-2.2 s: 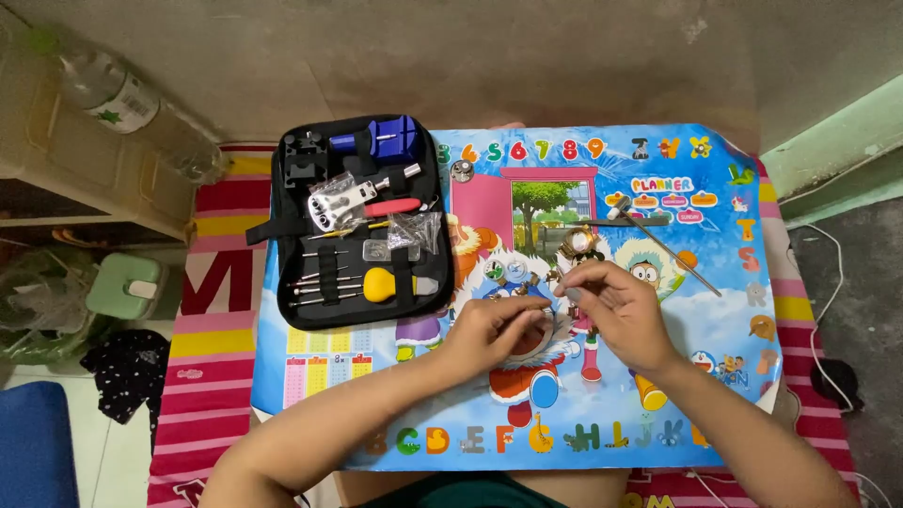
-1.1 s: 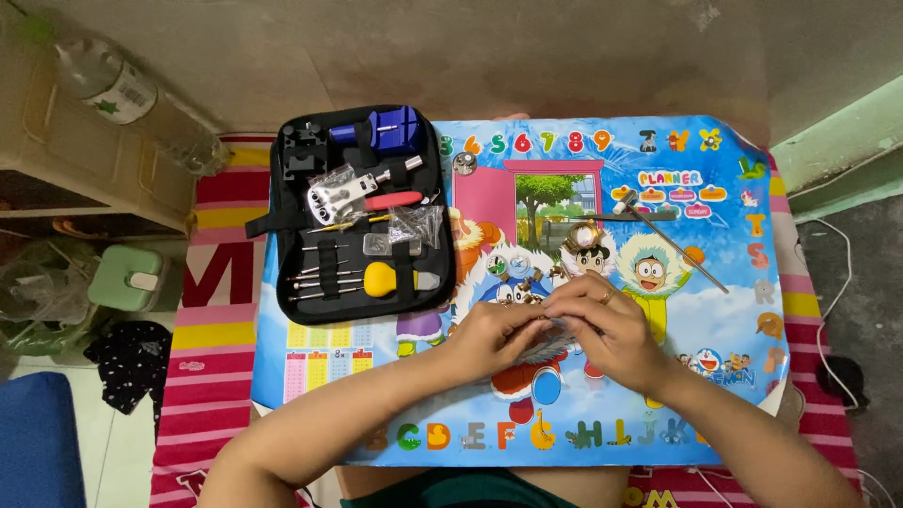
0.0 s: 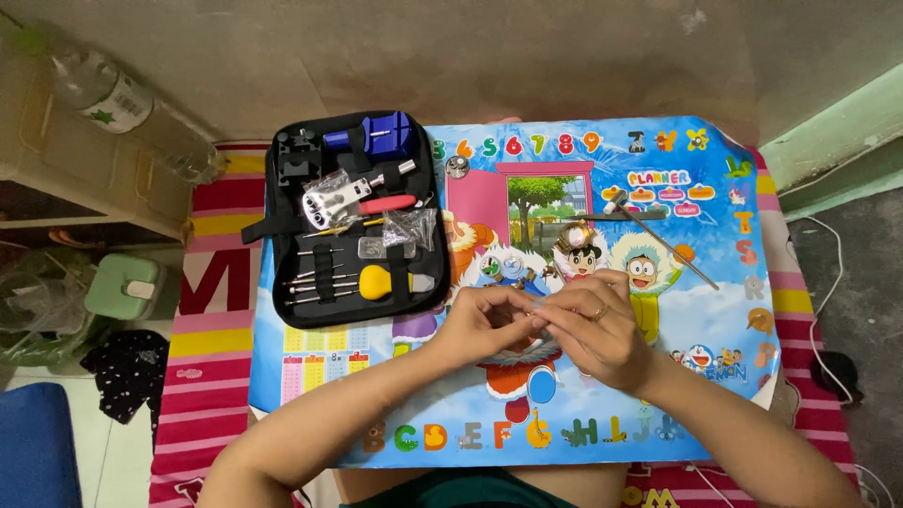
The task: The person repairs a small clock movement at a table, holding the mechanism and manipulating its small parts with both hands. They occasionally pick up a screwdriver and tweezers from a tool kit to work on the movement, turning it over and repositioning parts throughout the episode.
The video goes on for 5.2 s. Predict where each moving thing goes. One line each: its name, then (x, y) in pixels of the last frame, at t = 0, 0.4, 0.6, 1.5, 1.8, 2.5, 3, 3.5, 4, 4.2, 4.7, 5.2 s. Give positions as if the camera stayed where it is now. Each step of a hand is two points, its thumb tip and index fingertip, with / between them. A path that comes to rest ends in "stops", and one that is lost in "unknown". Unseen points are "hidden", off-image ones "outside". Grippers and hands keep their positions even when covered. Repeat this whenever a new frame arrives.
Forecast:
small watchmaker's hammer: (660, 241) (660, 241) (660, 241) (634, 273) (602, 321) (590, 323) (589, 321) (586, 323) (587, 326) (614, 313) (591, 324) (590, 326)
left hand: (537, 325)/(538, 316) (539, 328)/(538, 323) (541, 332)/(539, 326) (539, 348)/(536, 341) stops
right hand: (543, 316)/(534, 310) (540, 318)/(538, 314) (538, 325)/(538, 324) (647, 265)/(627, 264) (618, 304)/(601, 308) (598, 311)/(588, 315) (601, 311)/(589, 314) (595, 309)/(585, 316) (600, 310)/(585, 318) (629, 310)/(621, 303) (601, 316)/(587, 317) (599, 314)/(586, 318)

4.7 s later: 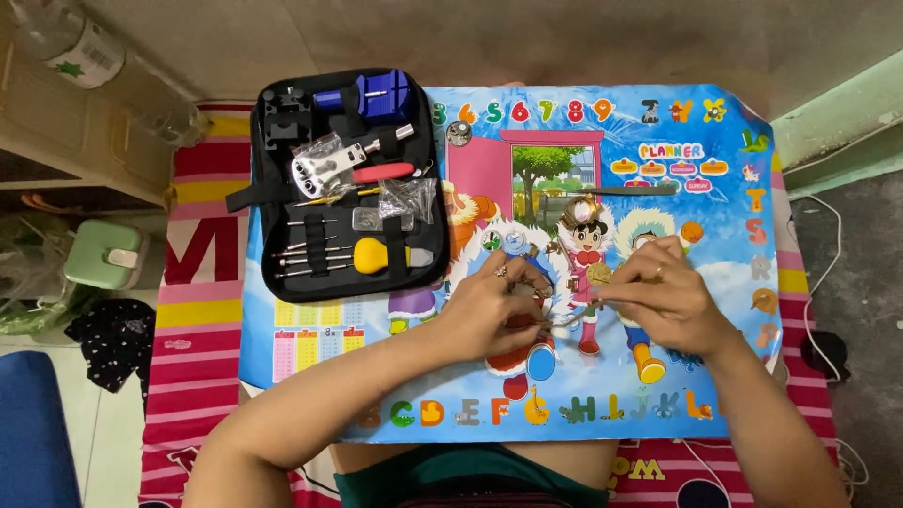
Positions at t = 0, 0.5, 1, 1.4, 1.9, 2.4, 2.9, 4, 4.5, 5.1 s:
small watchmaker's hammer: (597, 302) (596, 303) (676, 212) (662, 212) stops
gold metal watch band section: (538, 306) (538, 306) (538, 288) (525, 270) (516, 265) (519, 266) (517, 268) (540, 280) (534, 273) (509, 247)
left hand: (538, 325)/(537, 318) (539, 326)/(536, 319) (534, 290)/(523, 286) (525, 280)/(517, 271) (515, 260)/(517, 255) (519, 261)/(516, 258) (511, 254)/(513, 255) (535, 287)/(543, 276) (539, 285)/(546, 276) (521, 252)/(524, 242)
right hand: (608, 294)/(594, 295) (605, 292)/(592, 295) (686, 230)/(686, 207) (679, 231)/(675, 209) (580, 274)/(573, 274) (561, 269)/(555, 266) (533, 258)/(536, 256) (563, 276)/(550, 277) (547, 280)/(550, 268) (524, 297)/(530, 244)

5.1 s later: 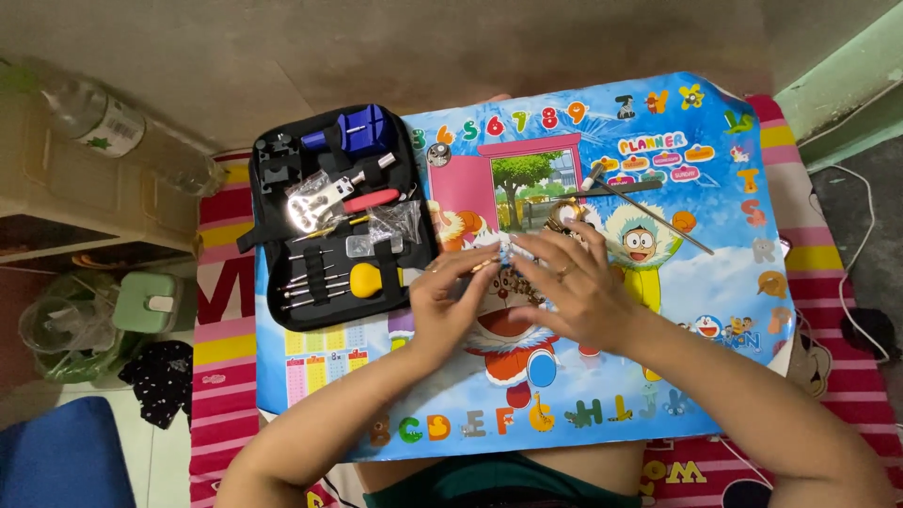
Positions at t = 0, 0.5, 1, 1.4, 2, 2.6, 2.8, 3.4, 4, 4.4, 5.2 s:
gold metal watch band section: (487, 264) (486, 259) (520, 299) (516, 295) (518, 302) stops
wristwatch with metal band: (514, 279) (508, 272) (534, 239) stops
left hand: (499, 267)/(499, 258) (493, 263)/(494, 251) (527, 304)/(528, 295) (523, 299)/(527, 290) (524, 299)/(526, 289) (518, 303)/(517, 297) stops
right hand: (509, 311)/(510, 259) (493, 334)/(489, 274) (528, 300)/(522, 248) (560, 246)/(556, 250) (530, 292)/(529, 296) (523, 295)/(525, 302) (524, 301)/(525, 304) (525, 253)/(524, 252) (503, 259)/(507, 263) (540, 300)/(524, 305) (540, 303)/(525, 306)

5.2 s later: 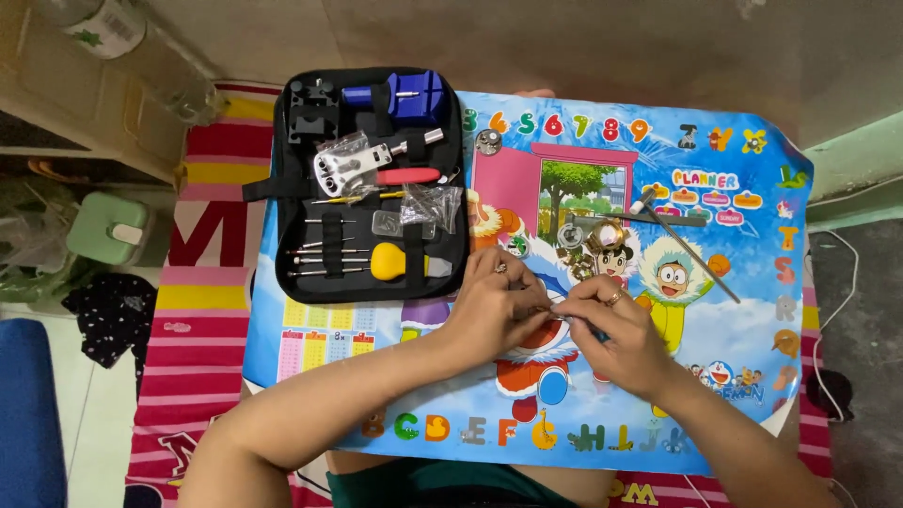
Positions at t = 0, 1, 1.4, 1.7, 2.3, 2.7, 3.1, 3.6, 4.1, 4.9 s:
small watchmaker's hammer: (683, 246) (683, 246) (683, 246) (683, 246) (683, 244) (663, 256) (615, 321) (603, 320) (614, 322) (690, 253)
gold metal watch band section: (543, 310) (543, 313) (544, 313) (540, 309) (548, 312) (548, 313) (541, 309) (538, 309) (539, 307) (540, 274)
left hand: (548, 313)/(549, 308) (545, 313)/(546, 307) (549, 313)/(546, 307) (547, 313)/(544, 306) (544, 316)/(547, 307) (547, 317)/(548, 308) (546, 313)/(546, 308) (544, 312)/(543, 306) (546, 314)/(547, 306) (531, 265)/(549, 278)
right hand: (572, 313)/(556, 313) (561, 316)/(547, 307) (557, 315)/(545, 305) (560, 315)/(550, 312) (680, 257)/(688, 226) (694, 257)/(692, 252) (609, 318)/(603, 312) (615, 316)/(606, 314) (621, 316)/(614, 311) (704, 266)/(696, 251)

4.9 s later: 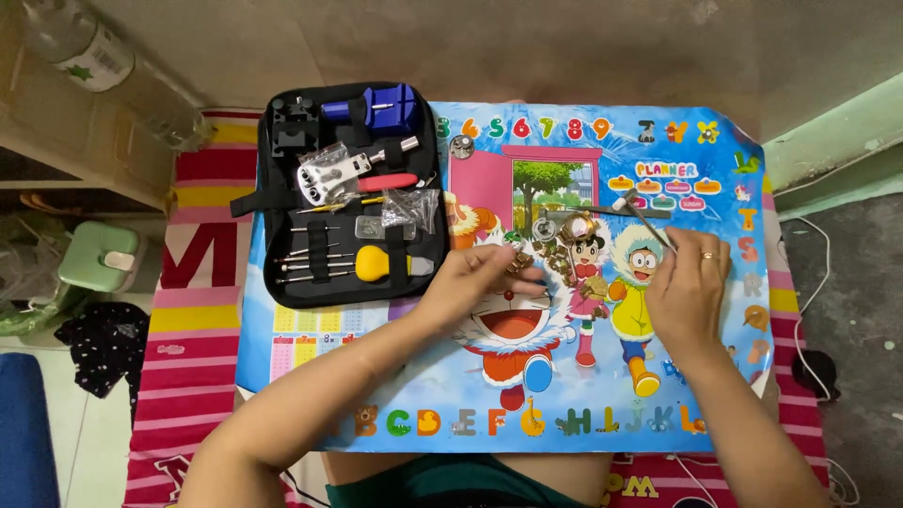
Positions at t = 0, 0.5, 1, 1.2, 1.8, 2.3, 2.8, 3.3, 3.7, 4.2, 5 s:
gold metal watch band section: (518, 261) (515, 261) (516, 256) (521, 261) (516, 261) (527, 276) (528, 281) (518, 263) (516, 264) (517, 265) (523, 269)
thin metal pin punch: hidden hidden hidden hidden hidden (552, 285) (563, 261) (598, 237) (611, 250) (570, 254) hidden
left hand: (508, 253)/(527, 265) (496, 237)/(523, 255) (516, 269)/(530, 258) (517, 270)/(531, 260) (519, 273)/(524, 261) (529, 287)/(538, 274) (532, 295)/(539, 282) (523, 271)/(530, 266) (520, 274)/(529, 266) (522, 271)/(527, 269) (519, 263)/(524, 264)
right hand: (672, 246)/(663, 231) (727, 355)/(747, 362) (764, 393)/(796, 402) (714, 271)/(733, 268) (591, 283)/(596, 279) (548, 286)/(546, 280) (564, 266)/(571, 277) (600, 231)/(595, 238) (599, 245)/(593, 247) (570, 284)/(572, 285) (557, 274)/(554, 271)

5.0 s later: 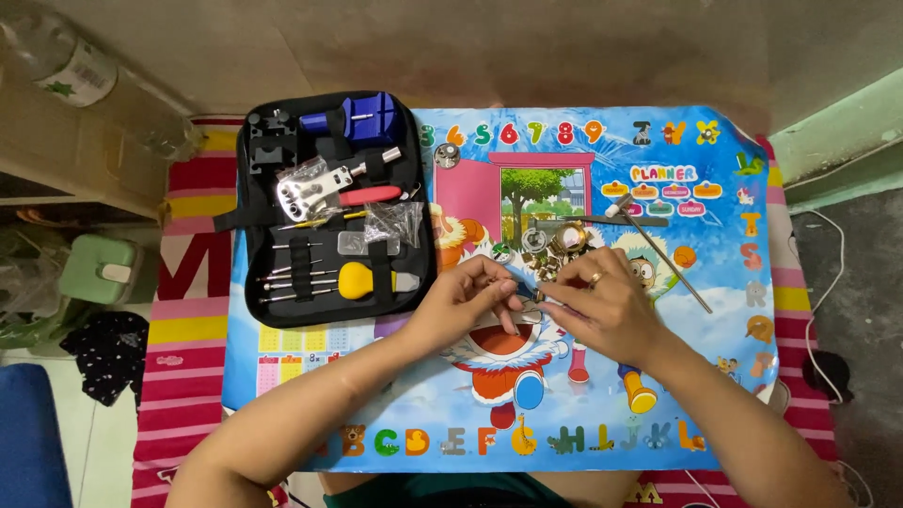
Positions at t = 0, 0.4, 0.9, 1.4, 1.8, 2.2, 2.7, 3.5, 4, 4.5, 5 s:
gold metal watch band section: (514, 291) (512, 288) (512, 290) (513, 290) (512, 288) (510, 289) (513, 297) (518, 308) (520, 309) (525, 314) (526, 317)
left hand: (509, 284)/(515, 284) (513, 296)/(522, 287) (515, 298)/(523, 287) (515, 297)/(522, 286) (514, 295)/(522, 286) (514, 295)/(522, 286) (521, 307)/(526, 296) (523, 319)/(530, 309) (522, 315)/(526, 307) (525, 333)/(530, 328) (526, 333)/(529, 327)
right hand: (549, 295)/(546, 293) (558, 283)/(557, 278) (556, 291)/(556, 288) (555, 294)/(555, 289) (556, 293)/(550, 285) (557, 295)/(552, 285) (546, 305)/(542, 309) (542, 312)/(540, 321) (593, 257)/(586, 266) (567, 292)/(565, 289) (566, 286)/(563, 291)

